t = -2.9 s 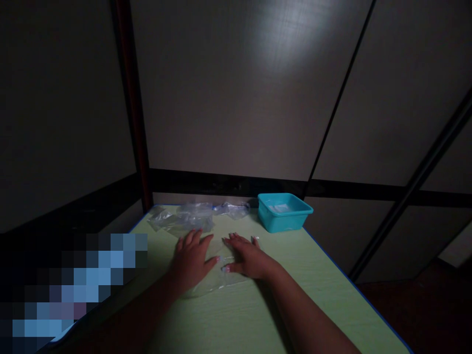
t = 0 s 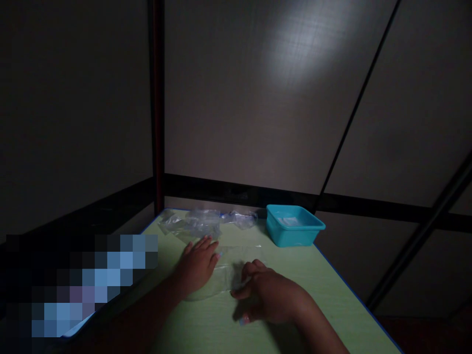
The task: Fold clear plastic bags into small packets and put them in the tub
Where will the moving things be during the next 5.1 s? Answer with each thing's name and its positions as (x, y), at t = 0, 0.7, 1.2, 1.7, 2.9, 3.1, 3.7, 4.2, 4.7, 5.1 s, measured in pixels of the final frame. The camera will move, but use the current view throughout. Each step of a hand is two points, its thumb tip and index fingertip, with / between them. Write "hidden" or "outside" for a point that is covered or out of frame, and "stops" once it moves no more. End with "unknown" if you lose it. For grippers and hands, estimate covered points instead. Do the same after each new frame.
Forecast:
clear plastic bag: (226, 271) (226, 270) (229, 266) (232, 263) (251, 269) (249, 267) (241, 268) stops
left hand: (218, 256)/(220, 245) (219, 265)/(222, 246) (235, 301)/(243, 261) (221, 284)/(239, 267) unknown
right hand: (241, 326)/(233, 301) (238, 325)/(230, 292) (240, 316)/(232, 292) (249, 306)/(238, 288) (282, 272)/(282, 275) (283, 270)/(280, 274) (273, 263)/(272, 267) (273, 265)/(272, 267) (273, 262)/(272, 264) (276, 257)/(277, 262)

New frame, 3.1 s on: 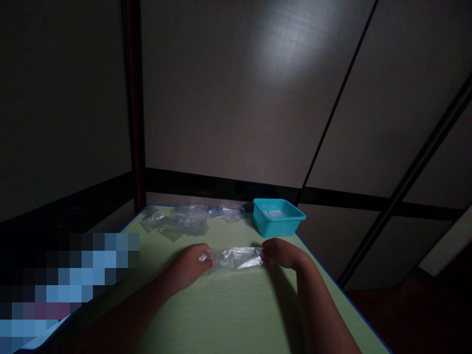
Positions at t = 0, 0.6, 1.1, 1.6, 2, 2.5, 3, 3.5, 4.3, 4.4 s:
clear plastic bag: (236, 259) (229, 260) (234, 261) (231, 260) (232, 259) (234, 259) (234, 258) (226, 258) (219, 261) (219, 260)
left hand: (214, 261)/(211, 260) (201, 252)/(201, 256) (229, 295)/(241, 265) (225, 296)/(233, 265) (224, 297)/(235, 269) (224, 295)/(234, 267) (225, 290)/(234, 261) unknown
right hand: (268, 258)/(265, 263) (259, 253)/(258, 257) (259, 255)/(258, 257) (259, 253)/(258, 254) (261, 248)/(262, 252) (263, 246)/(263, 251) (253, 233)/(254, 233) (231, 251)/(230, 235) (227, 252)/(226, 235) (227, 256)/(229, 235)

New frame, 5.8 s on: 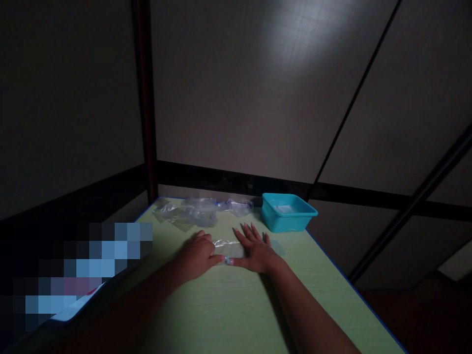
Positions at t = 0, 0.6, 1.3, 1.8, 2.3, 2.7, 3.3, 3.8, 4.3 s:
left hand: (225, 257)/(211, 262) (236, 272)/(240, 256) (236, 277)/(226, 246) (230, 263)/(218, 238) (237, 276)/(232, 247) (234, 271)/(225, 243) (230, 259)/(224, 235) (212, 243)/(209, 238) (215, 248)/(212, 244)

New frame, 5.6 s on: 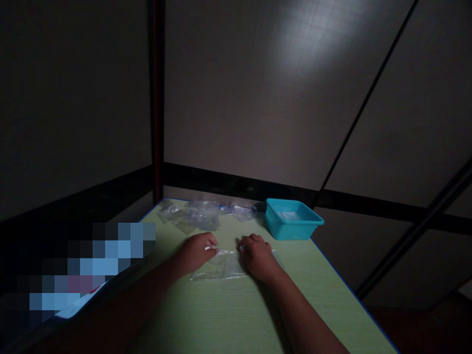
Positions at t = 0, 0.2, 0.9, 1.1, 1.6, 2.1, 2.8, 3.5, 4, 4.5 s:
clear plastic bag: (230, 265) (231, 263) (230, 266) (230, 267) (229, 268) (226, 267) (224, 268) (240, 264) (247, 264) (247, 264)
left hand: (217, 250)/(216, 247) (215, 255)/(220, 250) (212, 256)/(217, 256) (214, 257)/(217, 257) (216, 253)/(218, 238) (215, 257)/(218, 238) (215, 257)/(222, 239) (228, 288)/(238, 253) (233, 298)/(246, 264) (234, 300)/(246, 268)
right hand: (244, 250)/(241, 247) (243, 246)/(241, 248) (242, 265)/(221, 248) (241, 267)/(219, 254) (241, 267)/(220, 254) (231, 262)/(224, 238) (224, 275)/(220, 247) (260, 245)/(260, 246) (266, 257)/(279, 254) (267, 253)/(273, 257)

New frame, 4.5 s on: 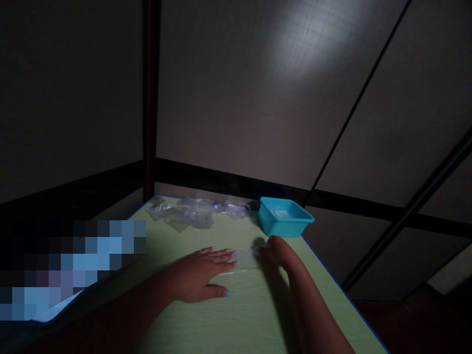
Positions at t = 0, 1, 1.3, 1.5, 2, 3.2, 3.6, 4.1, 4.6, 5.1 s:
clear plastic bag: (240, 261) (244, 252) (240, 248) (235, 247) (217, 248) (217, 245) (225, 249) (226, 247) (219, 253) (220, 253)
right hand: (259, 250)/(266, 254) (258, 228)/(261, 235) (250, 225)/(250, 232) (236, 234)/(233, 232) (231, 262)/(234, 234) (236, 255)/(234, 232) (247, 252)/(241, 228) (241, 244)/(236, 225) (241, 248)/(234, 229) (237, 250)/(233, 226)

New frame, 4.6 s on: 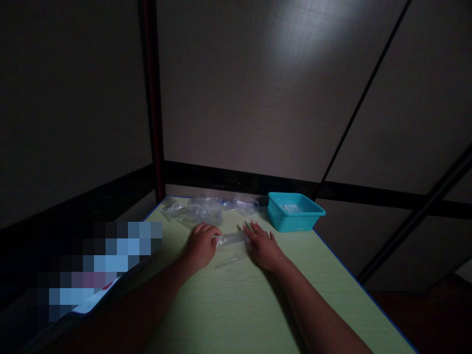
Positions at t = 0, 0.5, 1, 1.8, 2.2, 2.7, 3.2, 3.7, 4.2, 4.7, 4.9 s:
clear plastic bag: (232, 249) (232, 249) (234, 249) (236, 248) (232, 246) (228, 253) (224, 256) stops
left hand: (214, 238)/(222, 235) (220, 242)/(220, 241) (224, 251)/(219, 241) (227, 245)/(229, 248) (219, 250)/(227, 244) (211, 252)/(226, 243) (215, 250)/(225, 241) (217, 235)/(222, 236) (226, 248)/(220, 243) (223, 253)/(216, 247) (222, 254)/(215, 247)
right hand: (253, 243)/(244, 225) (248, 245)/(244, 222) (251, 230)/(248, 219) (252, 230)/(249, 218) (247, 244)/(239, 225) (243, 261)/(231, 239) (237, 265)/(228, 241) (236, 265)/(228, 242) (233, 267)/(228, 242) (235, 268)/(231, 235) (234, 268)/(231, 235)

